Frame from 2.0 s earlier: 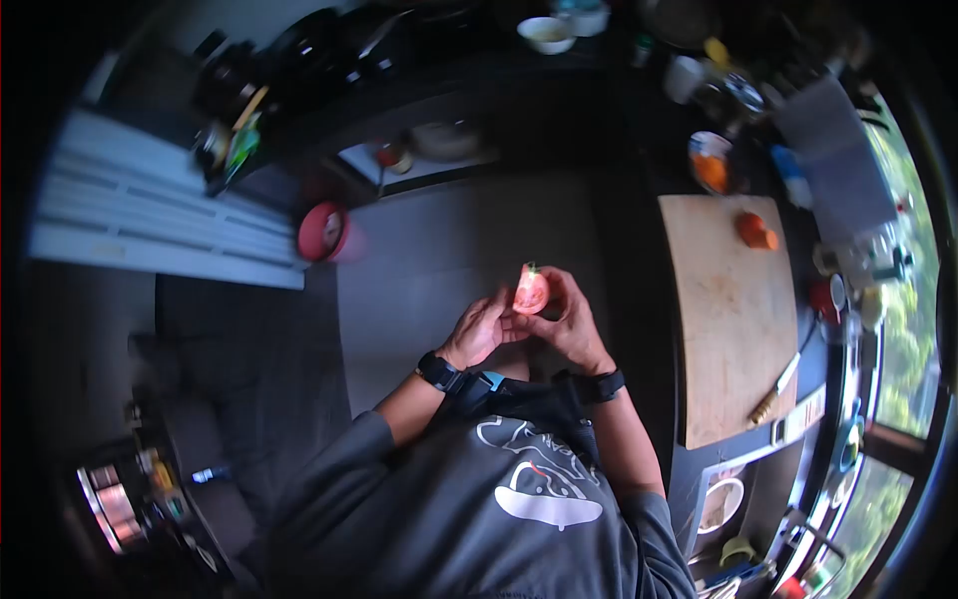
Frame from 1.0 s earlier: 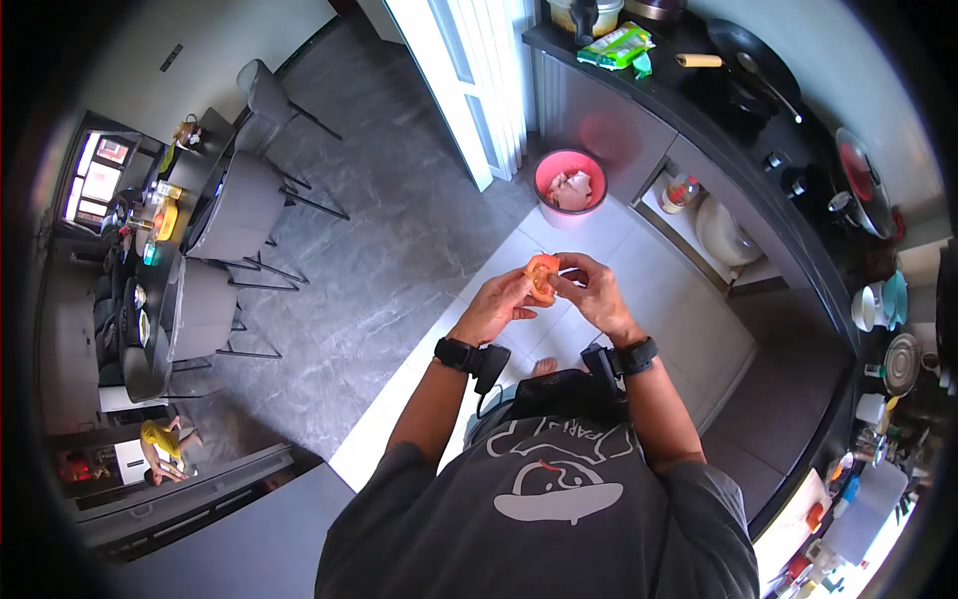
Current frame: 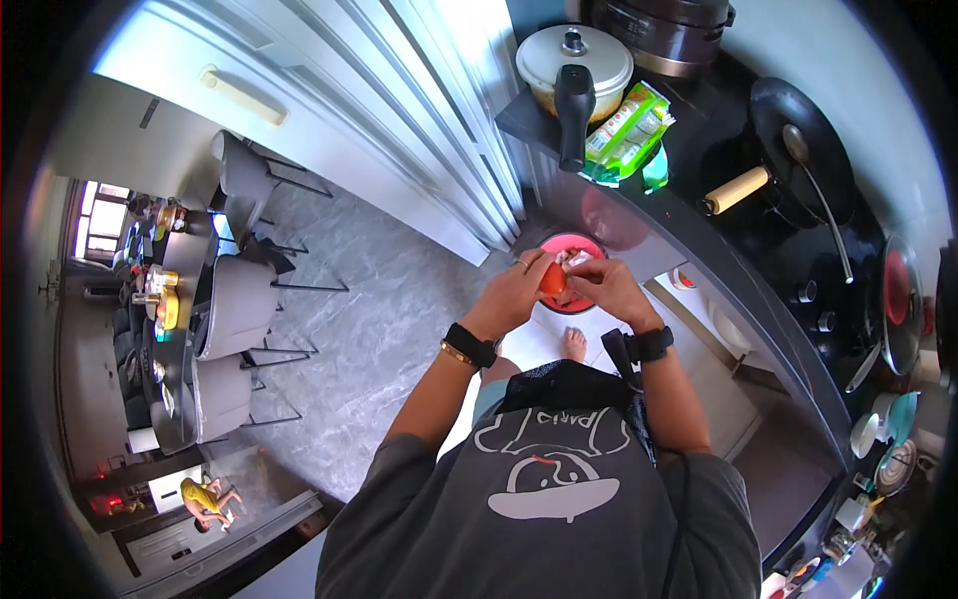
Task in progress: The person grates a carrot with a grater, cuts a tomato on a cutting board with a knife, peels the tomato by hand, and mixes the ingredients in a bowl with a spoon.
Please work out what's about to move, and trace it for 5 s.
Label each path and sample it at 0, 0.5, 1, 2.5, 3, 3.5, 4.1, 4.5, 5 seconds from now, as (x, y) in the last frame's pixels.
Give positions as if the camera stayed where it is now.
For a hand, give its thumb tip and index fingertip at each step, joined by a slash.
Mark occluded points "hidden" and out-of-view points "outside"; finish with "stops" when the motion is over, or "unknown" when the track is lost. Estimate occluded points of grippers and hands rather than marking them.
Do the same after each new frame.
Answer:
red tomato half: (552, 279) (567, 256) (568, 258) (572, 261) (574, 247) (568, 242) stops
left hand: (546, 295)/(550, 257) (560, 271)/(572, 237) (565, 274)/(566, 246) (573, 282)/(571, 251) (570, 266)/(565, 230) stops
right hand: (569, 281)/(567, 278) (586, 260)/(585, 258) (593, 245)/(590, 244) (579, 267)/(577, 252) (576, 259)/(575, 253) (581, 255)/(574, 244) (579, 249)/(578, 242) (576, 250)/(575, 243) (574, 251)/(569, 245)

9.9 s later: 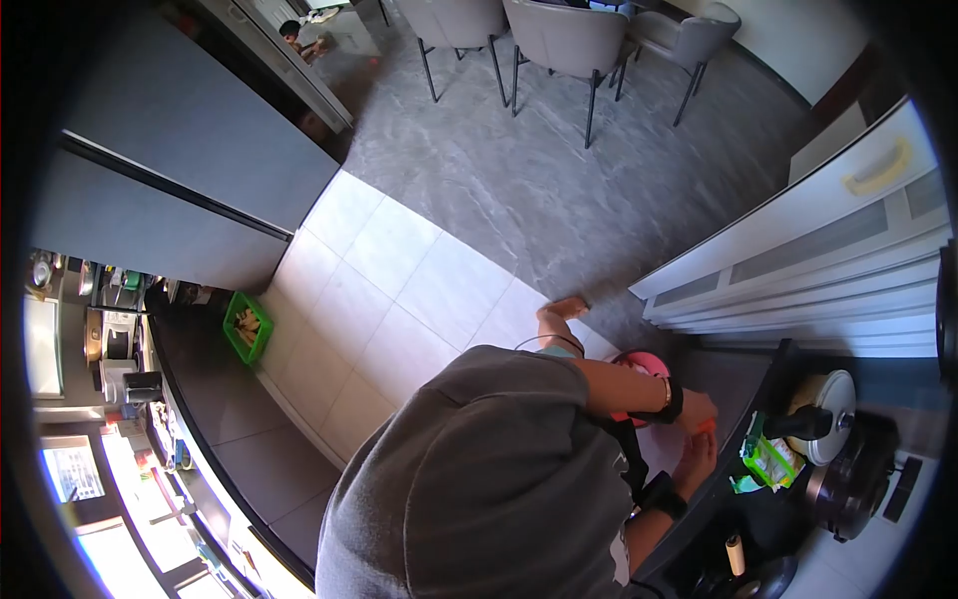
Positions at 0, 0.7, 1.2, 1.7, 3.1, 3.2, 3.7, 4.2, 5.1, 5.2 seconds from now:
red tomato half: (707, 427) (708, 425) (709, 398) (684, 430) outside outside outside outside stops
left hand: (702, 431)/(701, 426) (698, 434)/(702, 420) (701, 400)/(702, 399) (683, 431)/(691, 425) outside outside outside outside stops
right hand: (705, 434)/(707, 426) (704, 435)/(709, 426) (709, 411)/(708, 406) (672, 443)/(677, 443) outside outside outside outside outside outside

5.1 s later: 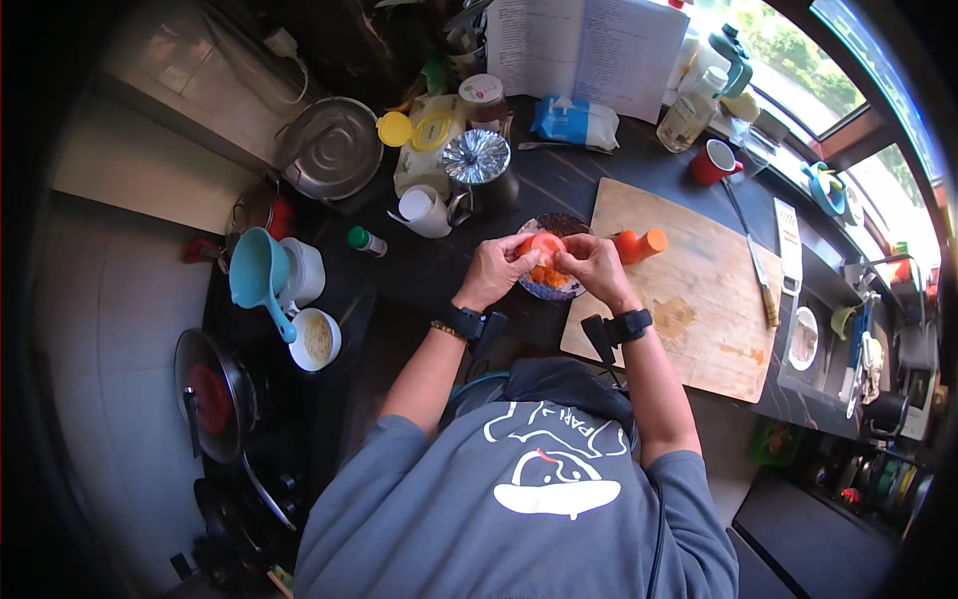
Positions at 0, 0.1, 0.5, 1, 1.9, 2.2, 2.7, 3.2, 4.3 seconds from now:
red tomato half: (543, 249) (546, 250) (545, 249) (526, 233) (543, 237) (548, 244) (549, 246) (537, 242) (546, 253)
left hand: (538, 253)/(536, 235) (539, 256)/(538, 237) (530, 243)/(541, 244) (510, 227)/(526, 228) (543, 254)/(533, 226) (543, 258)/(536, 232) (543, 263)/(537, 249) (520, 241)/(539, 249) (534, 266)/(533, 240)
right hand: (555, 254)/(555, 248) (557, 253)/(557, 249) (569, 251)/(560, 250) (569, 243)/(563, 240) (552, 250)/(558, 236) (562, 250)/(564, 242) (565, 255)/(565, 243) (572, 240)/(565, 233) (558, 259)/(561, 248)

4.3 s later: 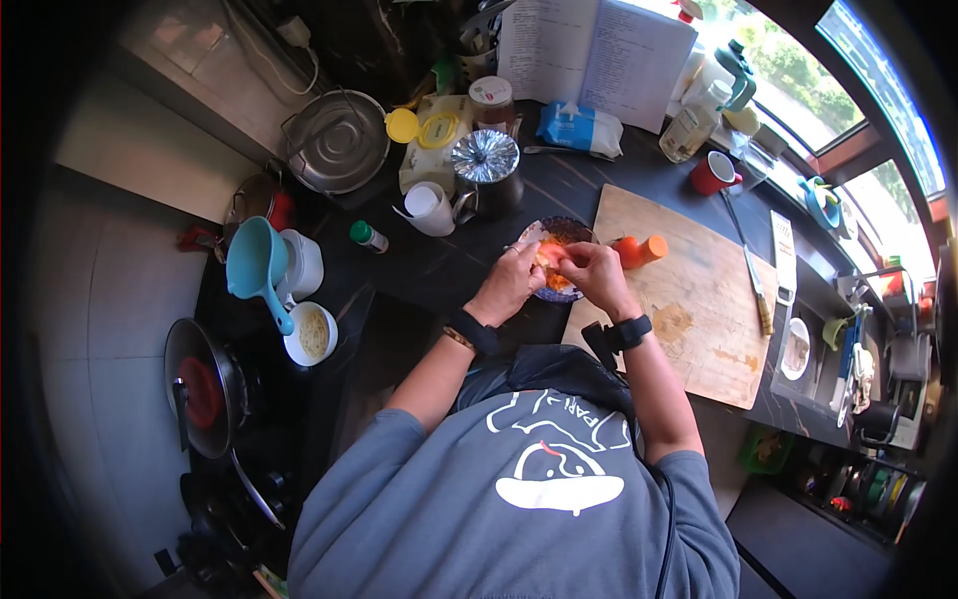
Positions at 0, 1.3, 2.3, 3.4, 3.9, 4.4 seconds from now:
red tomato half: (551, 255) (528, 242) (534, 244) (548, 257) (532, 250) (547, 256)
left hand: (539, 267)/(538, 241) (516, 241)/(527, 241) (526, 251)/(536, 254) (533, 252)/(548, 261) (527, 256)/(531, 254) (537, 263)/(539, 233)

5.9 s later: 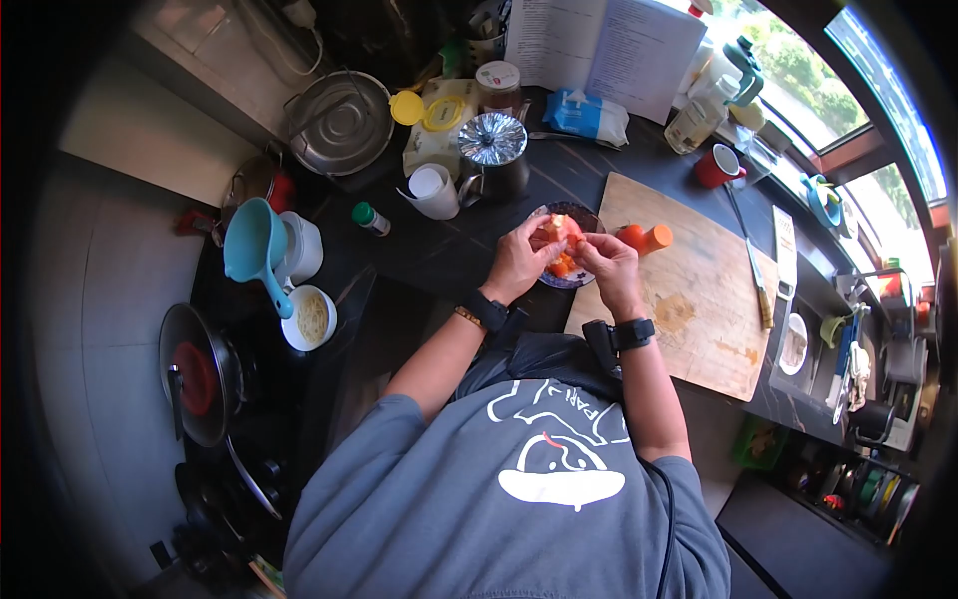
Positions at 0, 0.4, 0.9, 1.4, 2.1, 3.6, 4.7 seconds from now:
red tomato half: (560, 231) (558, 236) (562, 244) (572, 241) (582, 241) (569, 238) (565, 246)
left hand: (559, 244)/(552, 219) (553, 242)/(553, 218) (556, 245)/(555, 223) (564, 247)/(565, 224) (547, 245)/(552, 231) (563, 248)/(559, 223) (563, 247)/(561, 244)

